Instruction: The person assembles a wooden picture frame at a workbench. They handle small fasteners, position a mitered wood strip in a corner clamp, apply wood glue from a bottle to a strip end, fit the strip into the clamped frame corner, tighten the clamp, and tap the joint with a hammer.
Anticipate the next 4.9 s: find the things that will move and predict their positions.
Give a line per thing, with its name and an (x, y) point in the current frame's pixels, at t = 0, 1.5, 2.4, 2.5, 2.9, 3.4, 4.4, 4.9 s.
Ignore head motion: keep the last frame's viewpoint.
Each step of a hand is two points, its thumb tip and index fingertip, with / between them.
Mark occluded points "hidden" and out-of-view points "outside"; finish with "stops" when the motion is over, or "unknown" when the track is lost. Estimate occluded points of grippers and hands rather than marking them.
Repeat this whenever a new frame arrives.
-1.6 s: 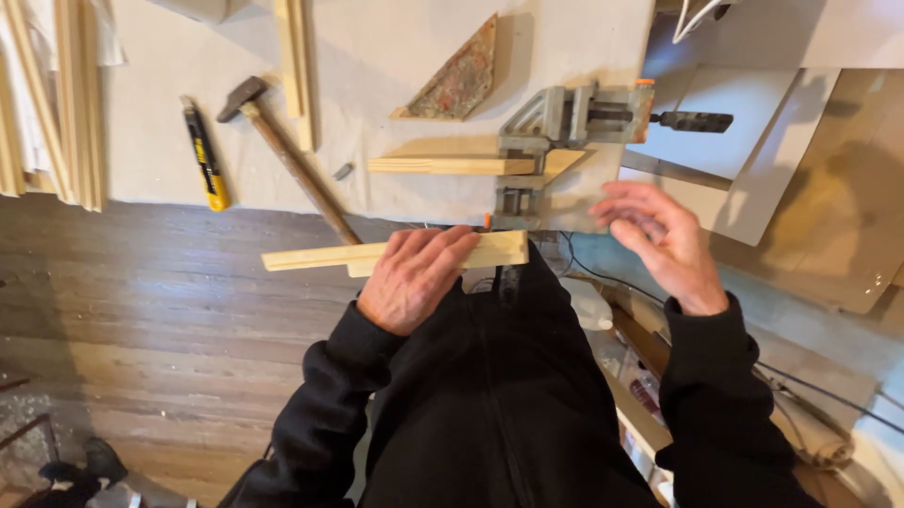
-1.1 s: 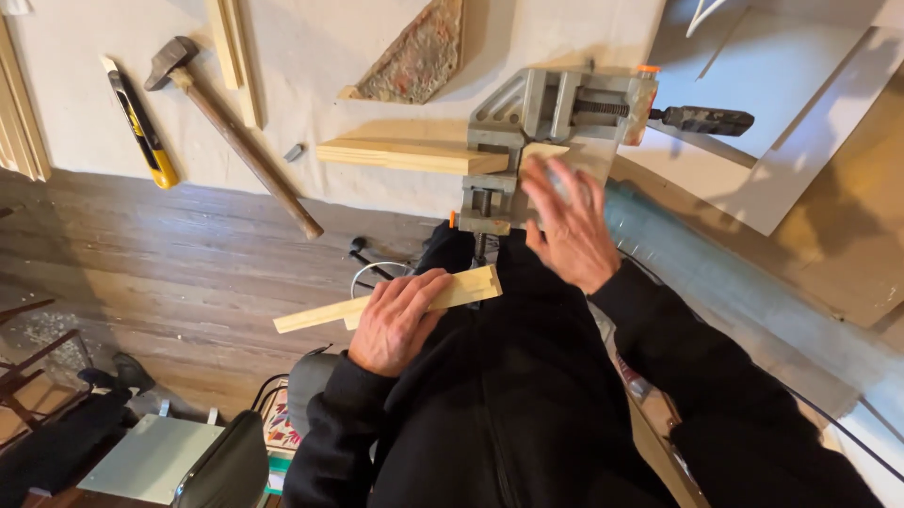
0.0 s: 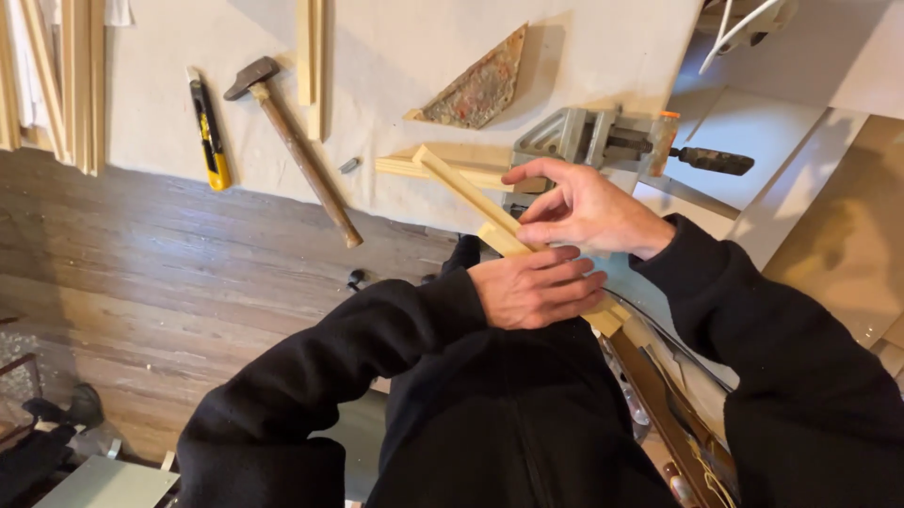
long thin wood frame strip: (511, 237) (632, 74) (643, 56) (644, 57) (646, 58) (578, 73) stops
short mitered wood frame strip: (441, 171) (441, 171) (441, 171) (441, 171) (441, 171) (441, 171) (454, 182) (484, 182)
triangular painted board: (483, 87) (497, 77) (583, 121) (585, 122) (585, 123) (556, 125) stops
left hand: (559, 314)/(601, 292) (464, 98)/(462, 58) (529, 132)/(552, 96) (529, 134)/(553, 97) (528, 134)/(551, 99) (508, 144)/(511, 99) (415, 191)/(432, 170) (451, 200)/(483, 182)
right hand: (524, 238)/(503, 184) (608, 40)/(631, 32) (610, 62)/(644, 24) (611, 60)/(641, 29) (614, 62)/(645, 30) (615, 72)/(630, 44) (557, 146)/(551, 111) (560, 137)/(554, 108)

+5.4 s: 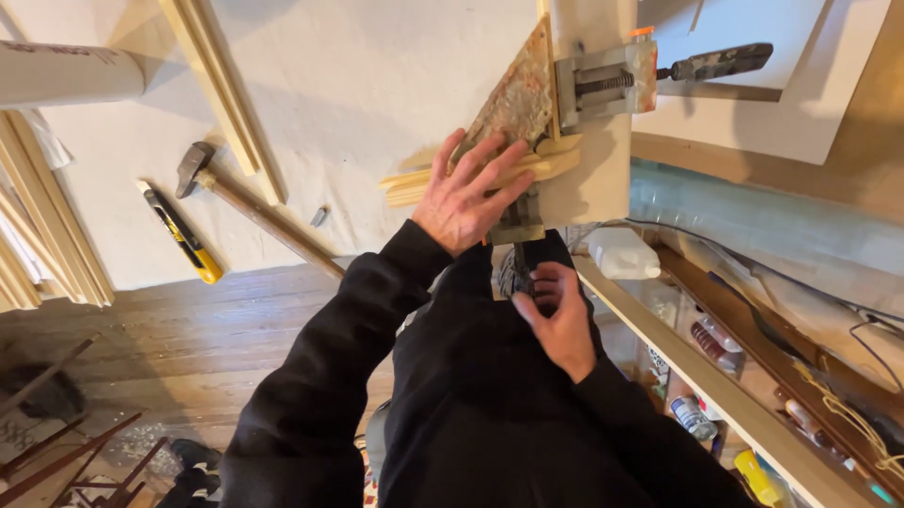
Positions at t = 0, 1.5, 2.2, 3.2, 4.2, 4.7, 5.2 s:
long thin wood frame strip: (545, 23) (545, 23) (545, 23) (545, 23) outside (547, 8) (547, 8)
short mitered wood frame strip: (487, 174) (485, 183) (476, 189) (458, 174) (481, 168) stops
triangular painted board: (517, 102) (509, 119) (494, 129) (527, 93) (569, 51) (562, 44) (569, 43)
gray corner clamp with black screw handles: (565, 116) (553, 112) (543, 112) (583, 93) stops
left hand: (498, 202)/(529, 170) (504, 207)/(522, 181) (497, 209)/(511, 183) (544, 179)/(556, 131) (564, 170)/(582, 122) stops
right hand: (519, 294)/(540, 267) (548, 296)/(530, 291) (537, 300)/(528, 288) (601, 107)/(600, 91) outside (749, 33)/(733, 0) (767, 24)/(761, 6)

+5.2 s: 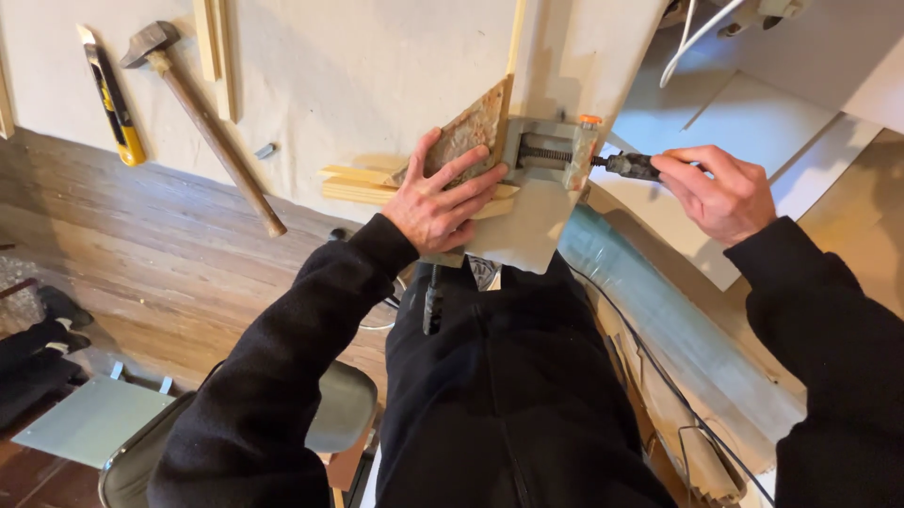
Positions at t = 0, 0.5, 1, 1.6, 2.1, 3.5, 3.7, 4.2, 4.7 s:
short mitered wood frame strip: (393, 189) (391, 184) (386, 185) (390, 187) (390, 186) (485, 219) (484, 223) (409, 224) (400, 221)
triangular painted board: (472, 135) (473, 131) (464, 129) (470, 132) (475, 132) (479, 133) (471, 138) (451, 167) (451, 167)
gray corner clamp with black screw handles: (517, 152) (515, 149) (509, 146) (515, 148) (518, 148) (522, 173) (510, 177) (497, 180) (497, 180)
left hand: (467, 223)/(491, 188) (467, 218)/(489, 186) (465, 219)/(486, 188) (467, 215)/(490, 185) (468, 217)/(489, 186) (463, 236)/(477, 208) (466, 234)/(479, 206) (355, 184)/(373, 160) (352, 205)/(368, 196)
right hand: (661, 175)/(660, 160) (654, 172)/(654, 143) (647, 139)/(635, 156) (649, 181)/(645, 144) (611, 167)/(637, 155) (441, 303)/(423, 318) (420, 315)/(446, 310) (438, 249)/(480, 230) (435, 248)/(465, 225)

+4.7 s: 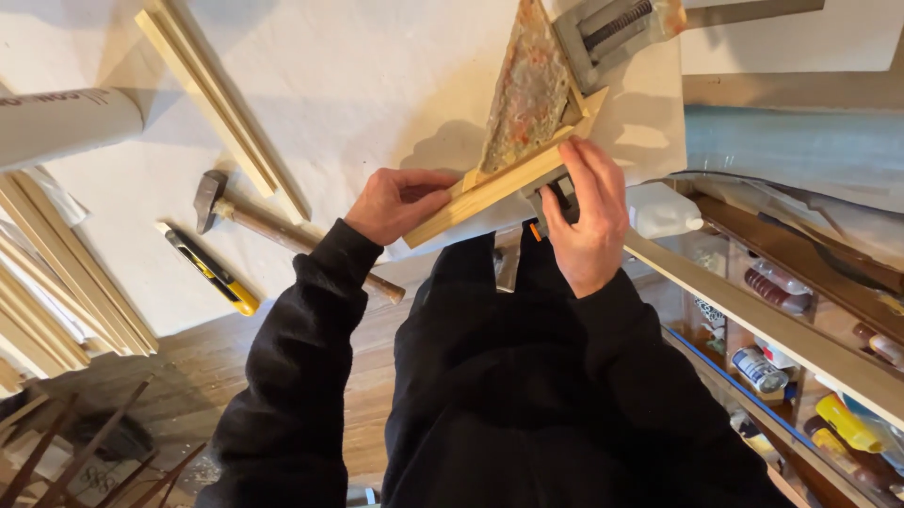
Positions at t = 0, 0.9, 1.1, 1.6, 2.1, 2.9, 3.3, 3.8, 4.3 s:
short mitered wood frame strip: (494, 183) (490, 184) (489, 185) (487, 183) (492, 178) (498, 176) (512, 176) (495, 179) (483, 189)
left hand: (442, 197)/(452, 182) (436, 191)/(446, 170) (437, 190)/(445, 170) (436, 190)/(444, 170) (434, 188)/(443, 170) (424, 195)/(429, 175) (421, 198)/(428, 178) (433, 195)/(439, 174) (429, 197)/(435, 174)
right hand: (545, 189)/(566, 142) (542, 191)/(558, 143) (542, 188)/(561, 140) (564, 117)/(580, 114) (567, 112)/(582, 108) (656, 127)/(638, 151) (588, 120)/(628, 104) (573, 123)/(614, 113) (603, 109)/(622, 97)

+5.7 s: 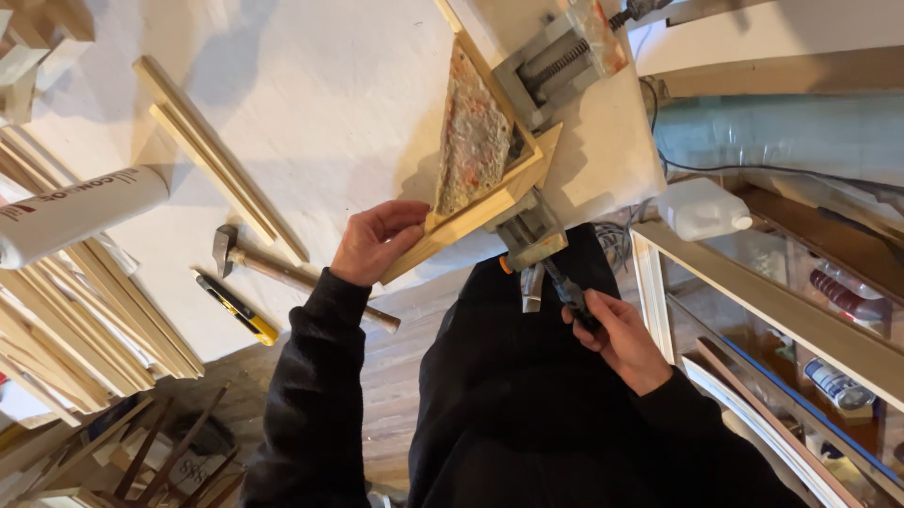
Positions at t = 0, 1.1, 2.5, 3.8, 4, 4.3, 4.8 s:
short mitered wood frame strip: (460, 222) (460, 214) (492, 210) stops
gray corner clamp with black screw handles: (530, 119) (520, 110) (598, 137) (577, 129) stops
small gray strip of brad nails: hidden hidden (413, 257) (402, 287) (470, 332) (503, 417) (551, 452)
left hand: (417, 227)/(423, 204) (416, 224)/(423, 208) (605, 293)/(586, 273) (416, 272)/(406, 271) (476, 319)/(457, 296) (528, 376)/(499, 336) (572, 399)/(537, 355)
right hand: (594, 292)/(574, 305) (546, 288)/(561, 292) (629, 212)/(628, 151) (628, 286)/(624, 275) (569, 321)/(553, 314) (528, 374)/(504, 374) (579, 389)/(556, 397)

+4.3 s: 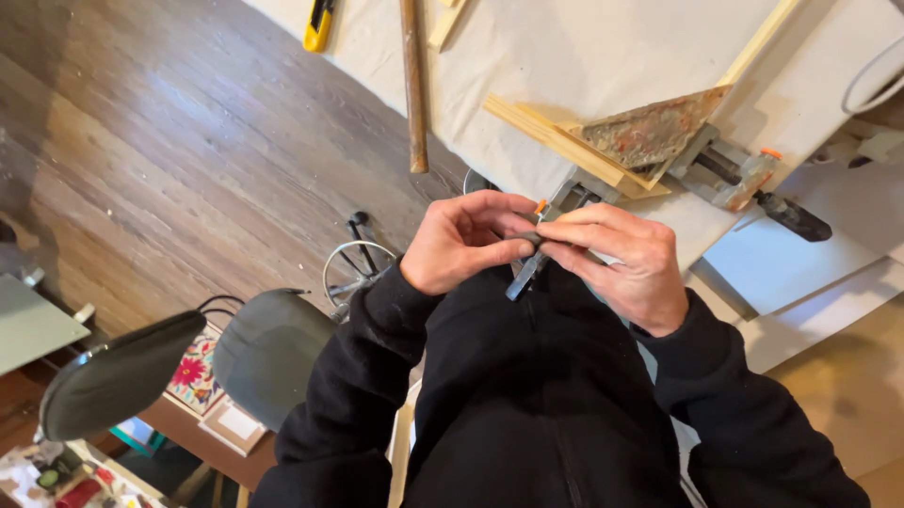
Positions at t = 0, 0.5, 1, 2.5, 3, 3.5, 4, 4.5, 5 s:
small gray strip of brad nails: (533, 238) (553, 288) (566, 302) (475, 127) stops
tiny brad nail: hidden hidden hidden (612, 260) (609, 274) (597, 276) (595, 294) (598, 302) (555, 312)
left hand: (523, 249)/(534, 205) (548, 289)/(556, 241) (551, 300)/(562, 262) (604, 274)/(606, 258) (607, 285)/(606, 256) (563, 255)/(565, 247) (588, 284)/(592, 275) (500, 258)/(492, 267) (541, 314)/(547, 301)
right hand: (547, 242)/(546, 221) (566, 287)/(562, 272) (577, 302)/(586, 292) (629, 250)/(633, 272) (618, 266)/(630, 289) (615, 280)/(607, 288) (605, 285)/(595, 285) (606, 299)/(599, 306) (558, 324)/(562, 314)

